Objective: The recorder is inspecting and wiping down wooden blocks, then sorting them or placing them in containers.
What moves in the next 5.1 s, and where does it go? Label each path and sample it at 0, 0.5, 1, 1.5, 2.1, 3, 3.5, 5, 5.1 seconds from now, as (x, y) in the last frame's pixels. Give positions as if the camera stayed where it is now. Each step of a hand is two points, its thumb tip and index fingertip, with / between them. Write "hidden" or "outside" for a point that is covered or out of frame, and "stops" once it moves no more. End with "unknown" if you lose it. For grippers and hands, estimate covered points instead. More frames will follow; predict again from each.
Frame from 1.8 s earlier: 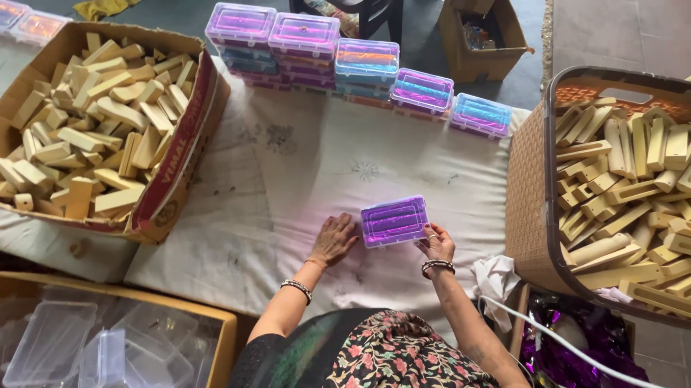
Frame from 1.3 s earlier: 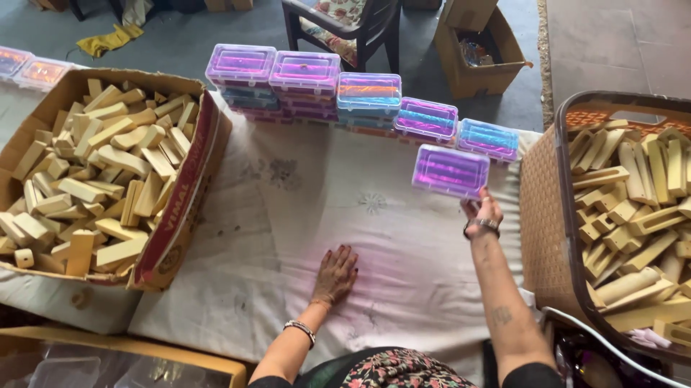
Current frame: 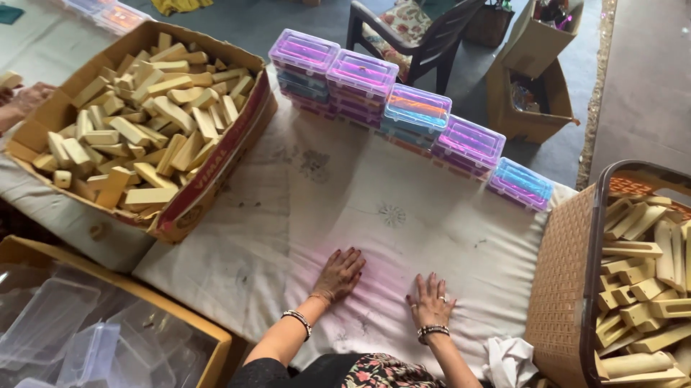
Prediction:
left hand: (358, 273)/(363, 258) (332, 327)/(335, 326) (201, 327)/(187, 304) (341, 350)/(338, 317) (343, 304)/(342, 280) (339, 297)/(339, 277) (344, 289)/(344, 272) stops
right hand: (407, 297)/(420, 274) (358, 316)/(352, 315) (267, 334)/(256, 310) (372, 337)/(373, 313) (459, 354)/(471, 336) outside (622, 269)/(646, 271) outside outside

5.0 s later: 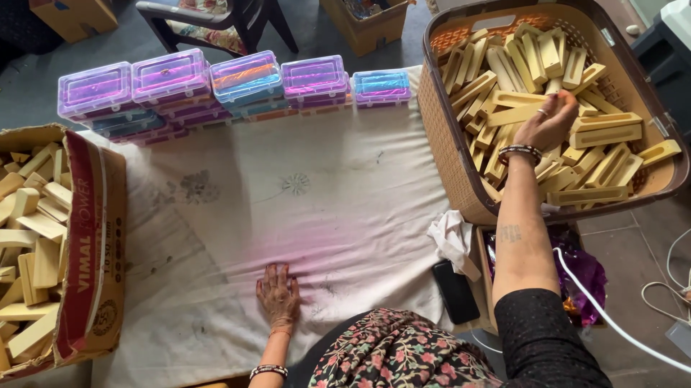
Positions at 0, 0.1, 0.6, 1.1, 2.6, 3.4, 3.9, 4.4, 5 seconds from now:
slotted wooden block: hidden hidden hidden (473, 96) (355, 204) (331, 225) stops
slotted wooden block: (516, 114) (516, 105) (508, 124) hidden (369, 229) stops
slotted wooden block: hidden hidden hidden hidden hidden hidden (543, 89) (519, 77) (543, 72)
slotted wooden block: hidden hidden hidden hidden hidden hidden (524, 91) (499, 100) (519, 82)
right hand: (556, 94)/(561, 92) (569, 98)/(570, 94) (562, 92)/(556, 98) (464, 116)/(476, 105) (501, 94)/(495, 98) (481, 132)/(483, 104) (549, 109)/(561, 101) (544, 103)/(557, 95) (559, 100)/(579, 95)

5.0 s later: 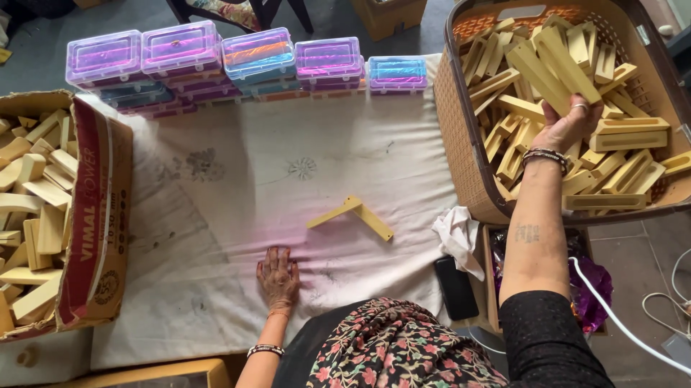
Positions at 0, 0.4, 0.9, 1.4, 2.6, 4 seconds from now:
slotted wooden block: (567, 67) (534, 72) (433, 122) (373, 153) (367, 156) (367, 156)
slotted wooden block: (539, 78) (513, 81) (434, 133) (371, 155) stops
right hand: (581, 98)/(602, 94) (554, 91)/(566, 79) (463, 116)/(464, 104) (559, 110)/(558, 107) (533, 141)/(549, 149) (423, 168)/(433, 161)

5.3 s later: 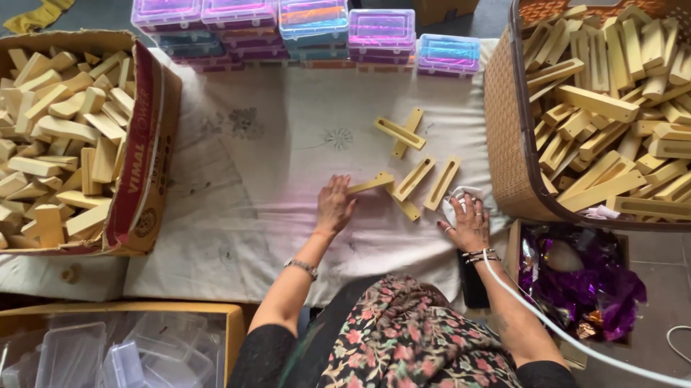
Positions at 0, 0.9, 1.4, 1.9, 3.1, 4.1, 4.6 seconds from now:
white wiping cloth: (460, 205) (466, 206) (460, 207) (426, 194) (380, 231) (295, 245) (395, 191)
slotted wooden block: (369, 184) (371, 211) (369, 186) (320, 220) (304, 221) (382, 208) (362, 188)
slotted wooden block: (403, 202) (383, 215) (390, 198) (336, 224) (319, 220) (317, 230) (317, 230)
slotted wooden block: (413, 179) (404, 191) (383, 191) (434, 191) stops
left hand: (356, 201)/(348, 176) (356, 231)/(357, 210) (369, 207)/(367, 204) (317, 246)/(318, 234) (302, 239)/(297, 229) (364, 230)/(368, 226) (354, 209)/(359, 203)
right hand: (439, 226)/(452, 198) (444, 224)/(455, 199) (441, 224)/(452, 199) (432, 198)/(433, 188) (385, 237)/(386, 225) (350, 224)/(355, 216) (422, 189)/(415, 187)

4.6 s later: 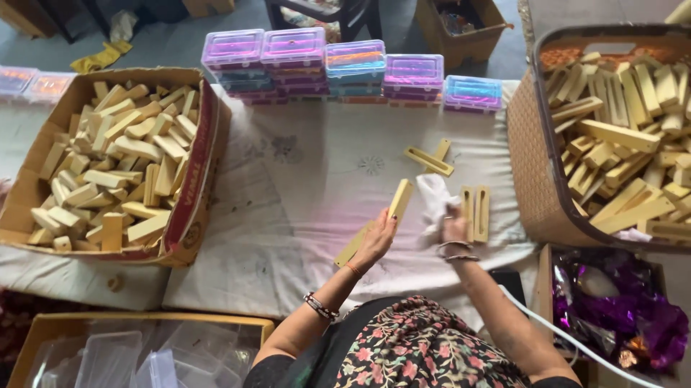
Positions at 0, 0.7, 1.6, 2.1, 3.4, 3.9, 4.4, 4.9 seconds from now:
white wiping cloth: (434, 203) (424, 237) (391, 233) (400, 217) (417, 215) (445, 239) (422, 213) (431, 200)
slotted wooden block: (398, 203) (367, 221) (417, 232) (416, 218) (412, 226) (399, 193) stops
slotted wooden block: (352, 246) (352, 246) (352, 246) (352, 246) (352, 246) (366, 229) (370, 224) (414, 228)
left hand: (392, 221)/(395, 216) (363, 234)/(367, 231) (398, 244)/(401, 251) (404, 242)/(401, 234) (404, 235)/(397, 247) (380, 230)/(368, 208) (359, 237)/(361, 245) (397, 233)/(399, 249)
right hand: (453, 206)/(445, 206) (441, 243)/(430, 228) (399, 233)/(401, 229) (414, 212)/(409, 213) (427, 212)/(430, 213) (427, 253)/(427, 232) (427, 224)/(426, 214) (444, 195)/(444, 203)

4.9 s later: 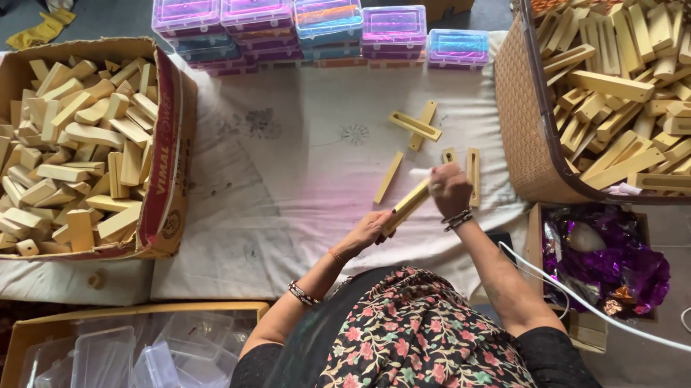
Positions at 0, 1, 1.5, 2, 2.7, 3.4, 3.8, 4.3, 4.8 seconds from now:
white wiping cloth: (424, 175) (408, 205) (435, 203) (431, 202) (423, 147) (432, 196) (394, 195) (403, 183) (436, 141)
slotted wooden block: (389, 177) (389, 177) (389, 177) (389, 177) (353, 172) (334, 177) stops
slotted wooden block: (408, 205) (390, 212) (398, 182) (355, 185) (341, 179) (310, 174) stops
slotted wooden block: (415, 125) (415, 125) (415, 125) (415, 125) (414, 122) (408, 205) (428, 188) (410, 175) (386, 189)
left hand: (391, 212)/(394, 228) (376, 222)/(368, 209) (387, 197)/(377, 189) (356, 200)/(345, 195) (343, 197)/(329, 189) (386, 215)/(387, 205) (399, 210)/(402, 217) (403, 197)/(399, 187) (376, 202)/(378, 200)
right hand: (437, 168)/(437, 176) (404, 214)/(407, 215) (418, 235)/(420, 204) (436, 207)/(430, 201) (423, 148)/(429, 125) (436, 200)/(433, 192) (403, 197)/(402, 191) (427, 177)/(404, 181) (436, 138)/(441, 139)

